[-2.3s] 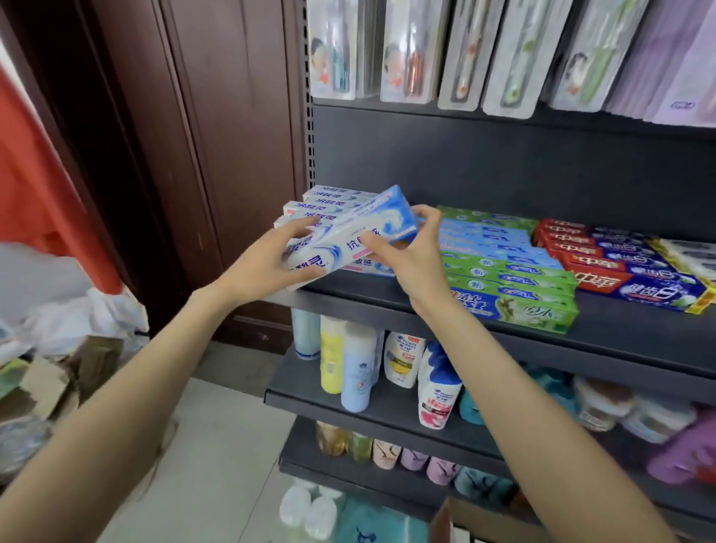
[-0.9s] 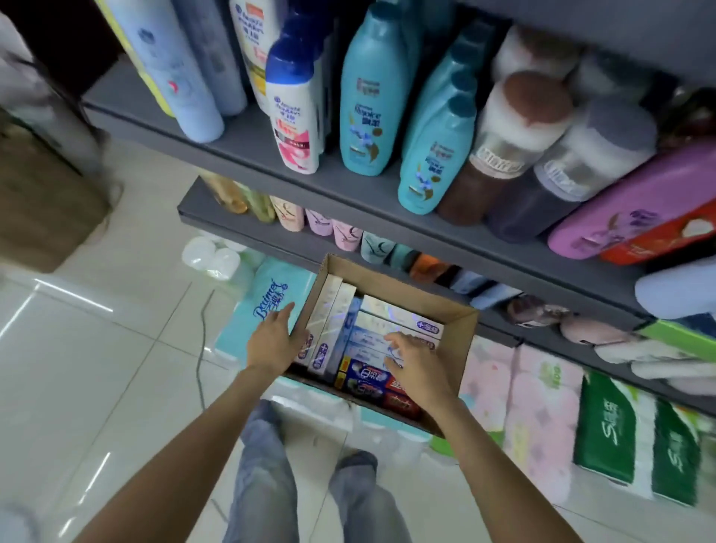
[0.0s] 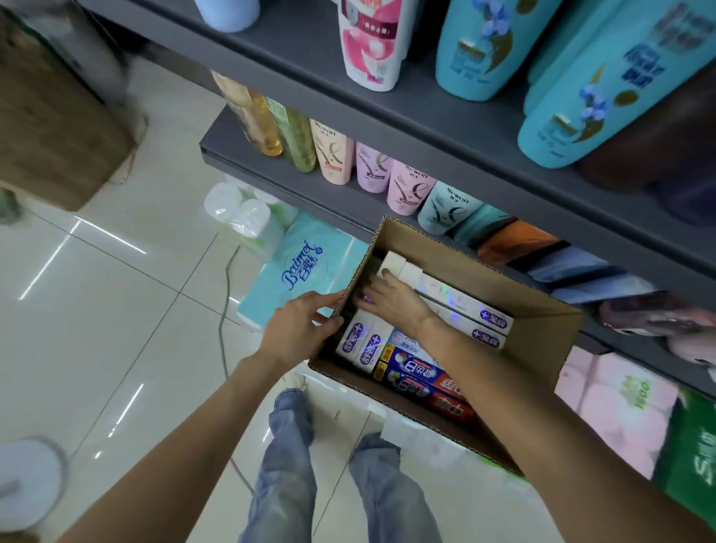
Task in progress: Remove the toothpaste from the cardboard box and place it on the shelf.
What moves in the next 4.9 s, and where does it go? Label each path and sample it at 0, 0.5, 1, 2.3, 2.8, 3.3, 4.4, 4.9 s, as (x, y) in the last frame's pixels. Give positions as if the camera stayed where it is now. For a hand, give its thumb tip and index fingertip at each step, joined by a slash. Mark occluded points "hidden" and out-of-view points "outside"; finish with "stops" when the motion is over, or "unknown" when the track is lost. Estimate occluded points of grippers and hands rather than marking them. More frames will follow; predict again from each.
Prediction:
white Saky toothpaste box with purple logo: (357, 330) (477, 352) (630, 340) hidden hidden hidden hidden hidden
white Saky toothpaste box with purple logo: (376, 340) (499, 298) outside hidden hidden hidden hidden hidden
white Saky toothpaste box with purple logo: (461, 325) (461, 325) (461, 325) (461, 325) (461, 325) (461, 325) (461, 325) (430, 308)
white Saky toothpaste box with purple logo: (461, 302) (461, 302) (461, 302) (461, 302) (461, 302) (461, 302) (461, 302) (476, 313)
left hand: (341, 316)/(345, 292) (363, 287)/(354, 262) (709, 338)/(674, 242) unknown
right hand: (388, 305)/(357, 291) (481, 384)/(512, 310) outside unknown

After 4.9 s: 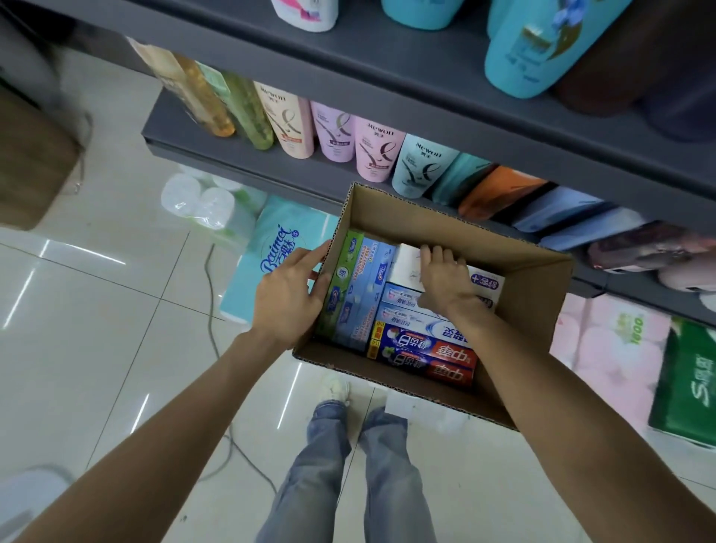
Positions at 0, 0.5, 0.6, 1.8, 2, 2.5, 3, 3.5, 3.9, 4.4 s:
white Saky toothpaste box with purple logo: (416, 277) (437, 265) (448, 268) hidden hidden hidden hidden hidden hidden hidden
white Saky toothpaste box with purple logo: (464, 274) (493, 216) (526, 206) hidden hidden hidden hidden hidden hidden hidden
left hand: (326, 269)/(331, 240) (402, 297)/(382, 220) (458, 336)/(424, 221) unknown
right hand: (420, 300)/(428, 252) (444, 277)/(491, 208) (456, 267)/(498, 210) unknown

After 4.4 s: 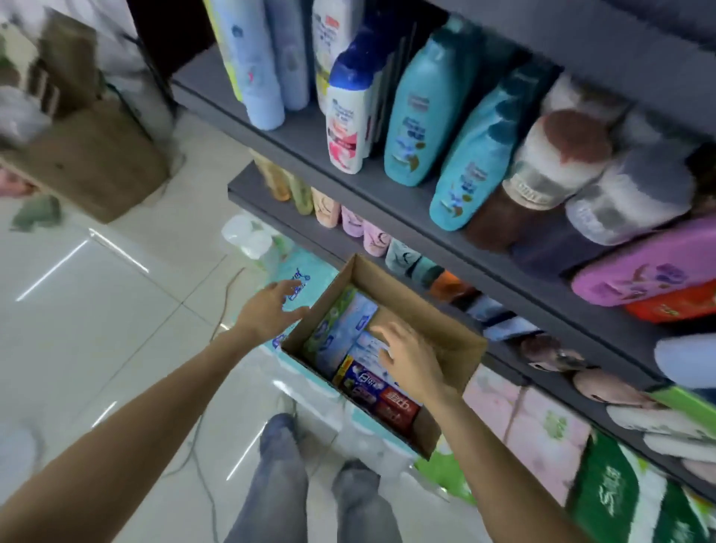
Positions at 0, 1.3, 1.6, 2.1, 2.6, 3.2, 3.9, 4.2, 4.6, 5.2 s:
blue Crest toothpaste box: (340, 331) (333, 327) (337, 319) (355, 288) (346, 270) (271, 254) hidden outside outside outside
blue Crest toothpaste box: (351, 337) (346, 337) (351, 330) (385, 313) (400, 293) (480, 275) outside outside outside outside
left hand: (307, 309)/(298, 285) (314, 309)/(320, 298) (317, 311)/(318, 291) (383, 320)/(395, 284) (385, 264)/(397, 270) (304, 197)/(321, 239) unknown
right hand: (382, 344)/(371, 322) (346, 316)/(355, 299) (349, 313)/(358, 296) (397, 234)/(438, 201) (371, 302)/(399, 286) (496, 298)/(515, 233) outside outside outside unknown

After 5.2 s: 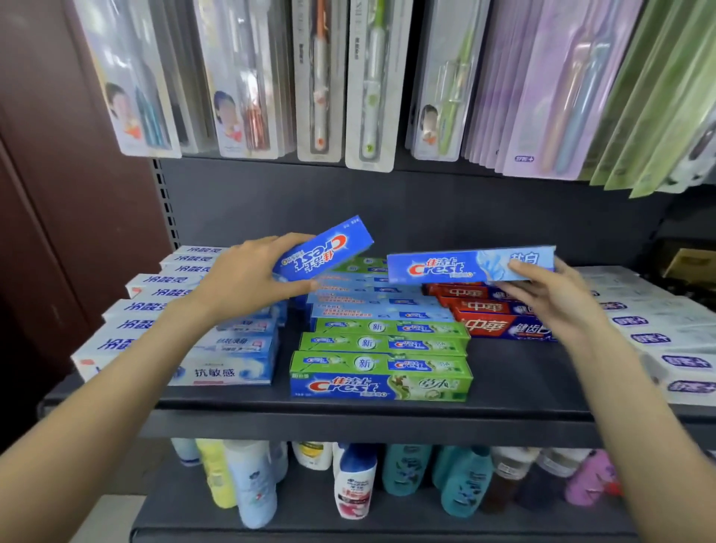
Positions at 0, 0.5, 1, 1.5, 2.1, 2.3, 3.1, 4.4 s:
blue Crest toothpaste box: (313, 255) (273, 269) (358, 234) (363, 257) (379, 261) stops
blue Crest toothpaste box: (471, 265) (365, 246) (369, 245) stops
left hand: (320, 283)/(314, 236) (298, 240)/(290, 248) (356, 228)/(343, 221) (363, 306)/(353, 290) (499, 476)/(496, 463) outside outside outside
right hand: (506, 255)/(508, 251) (401, 246)/(414, 229) (362, 255)/(366, 210) (389, 254)/(375, 239) (543, 469)/(525, 457) outside outside outside

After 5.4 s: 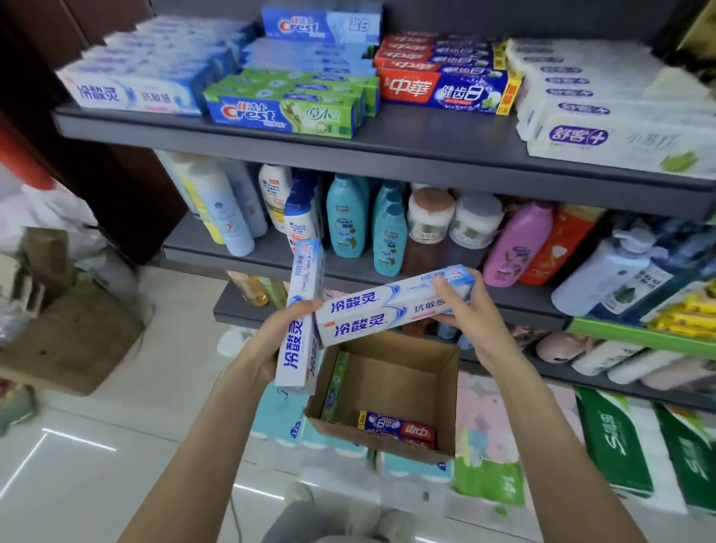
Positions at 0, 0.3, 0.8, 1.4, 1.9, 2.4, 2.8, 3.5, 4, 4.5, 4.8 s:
white and blue Lengsuanling toothpaste box: (394, 303) (336, 270) (203, 7) (206, 5) outside outside stops
white and blue Lengsuanling toothpaste box: (301, 316) (219, 261) (78, 61) outside outside outside (185, 8) stops
green Crest toothpaste box: (335, 385) (335, 385) (335, 385) (335, 385) (335, 385) (335, 385) (335, 385) (335, 385) (335, 385) (342, 395) (351, 383)
left hand: (331, 314)/(329, 317) (251, 256)/(257, 259) (97, 44)/(89, 29) outside outside outside outside (318, 326)/(318, 319) (323, 364)/(324, 360) (323, 365)/(323, 360) (328, 360)/(318, 339)
right hand: (433, 278)/(442, 273) (376, 281)/(365, 246) (243, 13)/(233, 4) outside outside outside outside (389, 354)/(382, 347) (361, 375)/(340, 367) (353, 380)/(337, 372) (373, 373)/(360, 364)

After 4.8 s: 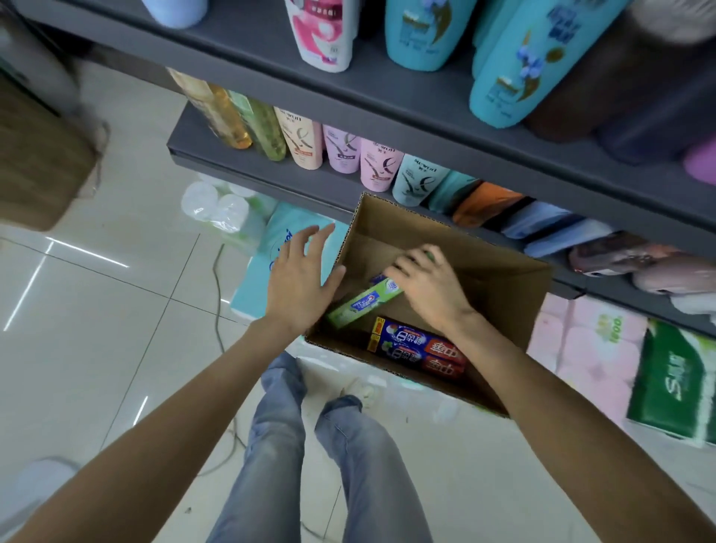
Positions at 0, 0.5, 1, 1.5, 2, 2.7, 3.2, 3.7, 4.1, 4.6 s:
green Crest toothpaste box: (375, 297) (516, 219) hidden hidden hidden hidden hidden hidden hidden hidden
pair of red and blue Zhonghua toothpaste boxes: (417, 347) (417, 347) (417, 347) (417, 347) (417, 347) (417, 347) (417, 347) (406, 342) (420, 313) (510, 326)
left hand: (346, 266)/(332, 228) (458, 227)/(446, 232) unknown
right hand: (409, 287)/(391, 272) (615, 222)/(666, 117) unknown

